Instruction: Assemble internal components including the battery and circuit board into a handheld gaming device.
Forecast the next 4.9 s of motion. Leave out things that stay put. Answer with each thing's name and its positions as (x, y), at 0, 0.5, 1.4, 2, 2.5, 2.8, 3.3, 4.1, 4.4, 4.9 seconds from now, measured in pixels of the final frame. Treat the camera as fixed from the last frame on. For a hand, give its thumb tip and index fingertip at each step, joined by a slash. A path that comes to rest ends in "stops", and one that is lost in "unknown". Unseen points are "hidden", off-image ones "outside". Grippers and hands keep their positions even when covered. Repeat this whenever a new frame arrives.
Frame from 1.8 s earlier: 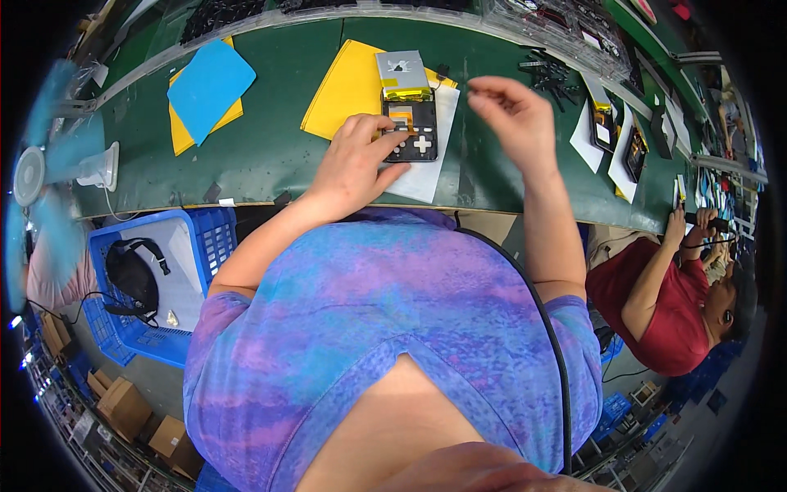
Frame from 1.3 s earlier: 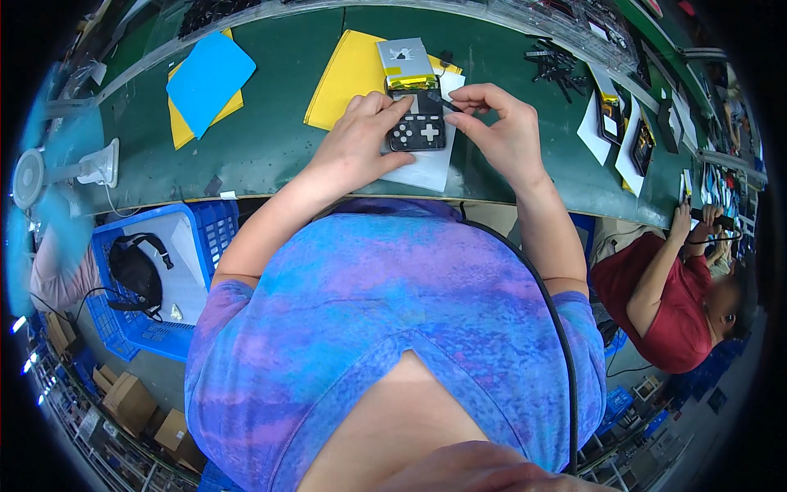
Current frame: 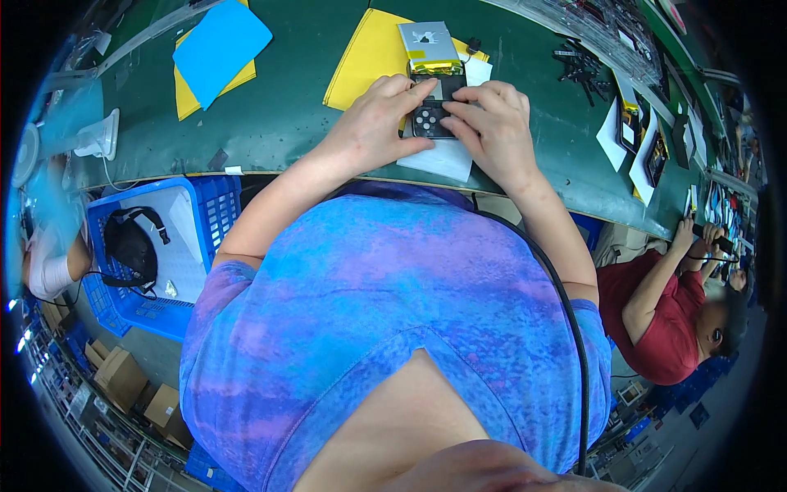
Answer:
left hand: (424, 143)/(433, 84) (422, 143)/(438, 83) (418, 144)/(426, 69) (413, 141)/(423, 71) (414, 144)/(422, 67) (418, 146)/(419, 70) (414, 145)/(422, 69) (416, 151)/(425, 77) stops
right hand: (448, 126)/(450, 106) (447, 147)/(442, 109) unknown

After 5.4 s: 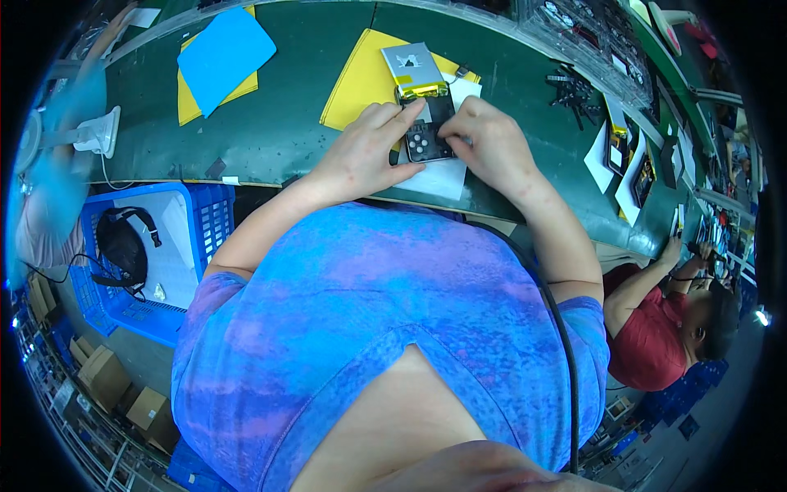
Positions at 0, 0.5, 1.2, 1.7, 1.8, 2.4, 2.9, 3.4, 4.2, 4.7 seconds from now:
black console shell with attached silver battery: (428, 124) (431, 125) (429, 123) (431, 125) (431, 126) (430, 124) (430, 123) (429, 123) (436, 116) (438, 110)
black rubber four-button membrane: hidden hidden (462, 69) (496, 110) (497, 110) (449, 126) (419, 140) (420, 143) (418, 126) (418, 126)
left hand: (413, 167)/(423, 100) (418, 168)/(425, 104) (415, 167)/(421, 101) (412, 165)/(419, 102) (410, 165)/(418, 102) (410, 163)/(422, 100) (412, 164)/(424, 101) (412, 165)/(424, 101) (395, 148)/(422, 94) (398, 146)/(420, 97)
right hand: (452, 141)/(451, 138) outside (480, 87)/(469, 78) (500, 127)/(496, 120) (496, 127)/(497, 120) (459, 130)/(452, 109) (425, 140)/(429, 132) (432, 163)/(428, 144) (466, 120)/(468, 101) (613, 63)/(621, 59)

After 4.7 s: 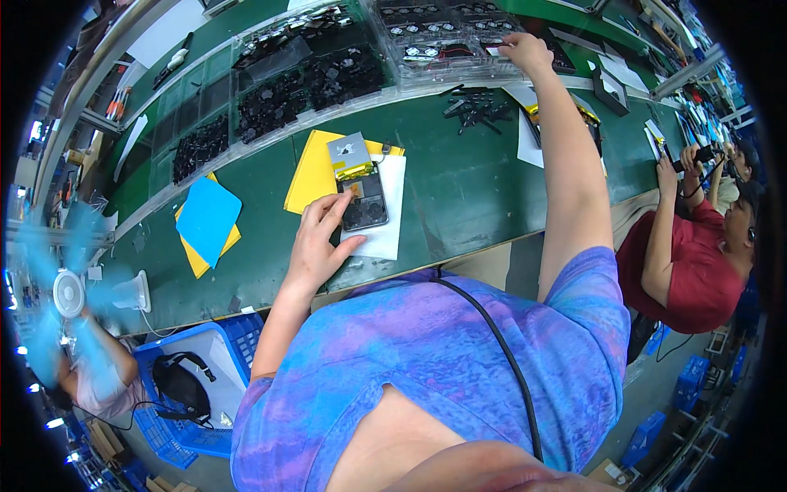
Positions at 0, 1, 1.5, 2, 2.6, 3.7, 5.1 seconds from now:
black and white circuit board: hidden hidden (502, 29) (371, 167) (356, 182) (355, 202) (315, 194)
left hand: (357, 238)/(350, 194) (332, 216)/(318, 190) (327, 214)/(317, 193) (362, 182)/(371, 174) (360, 203)/(363, 193) (335, 202)/(347, 190) (318, 202)/(317, 196)
right hand: (500, 50)/(505, 40) (499, 30)/(501, 25) (498, 26)/(500, 19) (389, 163)/(394, 141) (376, 198)/(383, 163) (366, 198)/(365, 194) (349, 181)/(347, 177)

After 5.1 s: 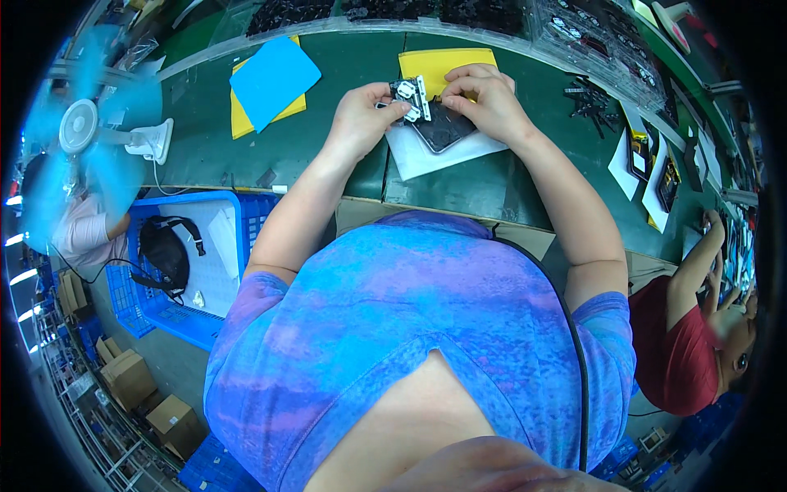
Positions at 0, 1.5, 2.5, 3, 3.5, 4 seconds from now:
black and white circuit board: (408, 98) (424, 98) (427, 99) (430, 95) (432, 93) (459, 132)
left hand: (409, 107)/(409, 101) (423, 107)/(420, 98) (426, 108)/(428, 98) (430, 105)/(431, 97) (437, 105)/(430, 93) (436, 157)/(433, 109)
right hand: (449, 102)/(448, 97) (445, 100)/(448, 98) (446, 102)/(447, 94) (450, 101)/(453, 93) (448, 105)/(453, 88) (475, 143)/(481, 125)

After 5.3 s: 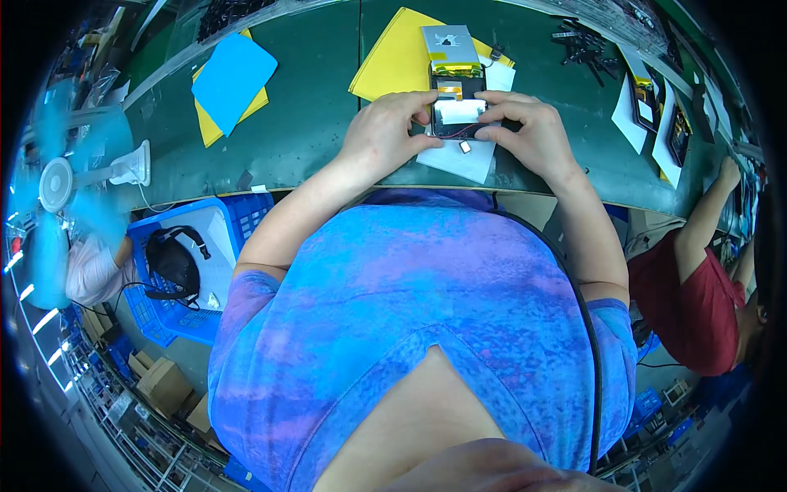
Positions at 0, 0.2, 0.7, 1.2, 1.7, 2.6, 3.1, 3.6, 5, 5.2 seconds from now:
left hand: (433, 145)/(440, 96) (436, 146)/(450, 104) (438, 142)/(451, 116) (439, 142)/(451, 107) (439, 144)/(450, 97) (440, 141)/(451, 114) (441, 142)/(452, 128) (441, 142)/(453, 130) (443, 146)/(452, 136) (443, 146)/(452, 136)
right hand: (483, 132)/(484, 114) (483, 134)/(482, 115) (484, 137)/(479, 105) (486, 129)/(479, 97) (475, 104)/(475, 100) (473, 112)/(477, 103) (469, 110)/(472, 102) (464, 157)/(472, 135) (482, 145)/(478, 137) (481, 142)/(478, 137)

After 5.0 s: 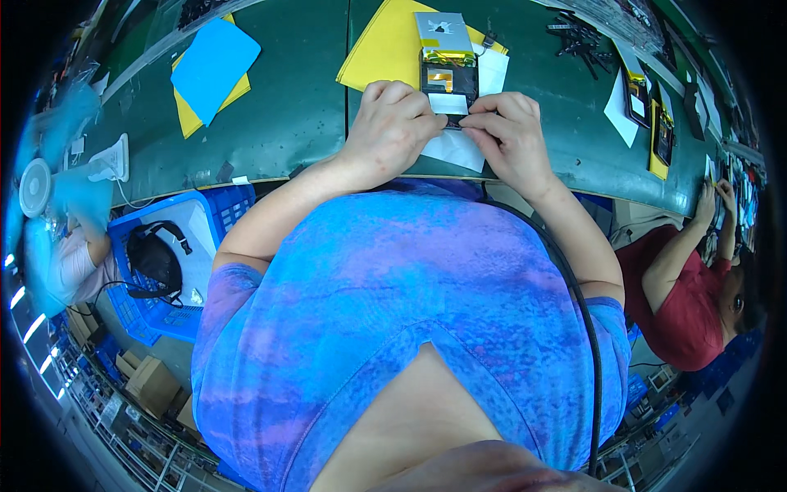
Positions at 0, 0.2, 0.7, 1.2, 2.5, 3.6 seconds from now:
black console shell with attached silver battery: (449, 90) (448, 90) (450, 89) (447, 87) (618, 82) (628, 88)
white paper sheet: (462, 117) (462, 117) (462, 117) (462, 117) (624, 109) (618, 98)
black and white circuit board: (449, 107) (449, 107) (448, 107) (452, 105) (618, 96) (628, 98)
yellow padded envelope: (409, 53) (409, 53) (409, 53) (409, 53) (412, 73) (417, 63)
left hand: (432, 133)/(441, 123) (432, 134)/(441, 124) (431, 133)/(441, 124) (431, 128)/(437, 124) (430, 133)/(435, 86) unknown
right hand: (472, 133)/(468, 125) (471, 130)/(467, 124) (465, 137)/(459, 113) (480, 120)/(478, 105) (637, 105)/(651, 80) unknown

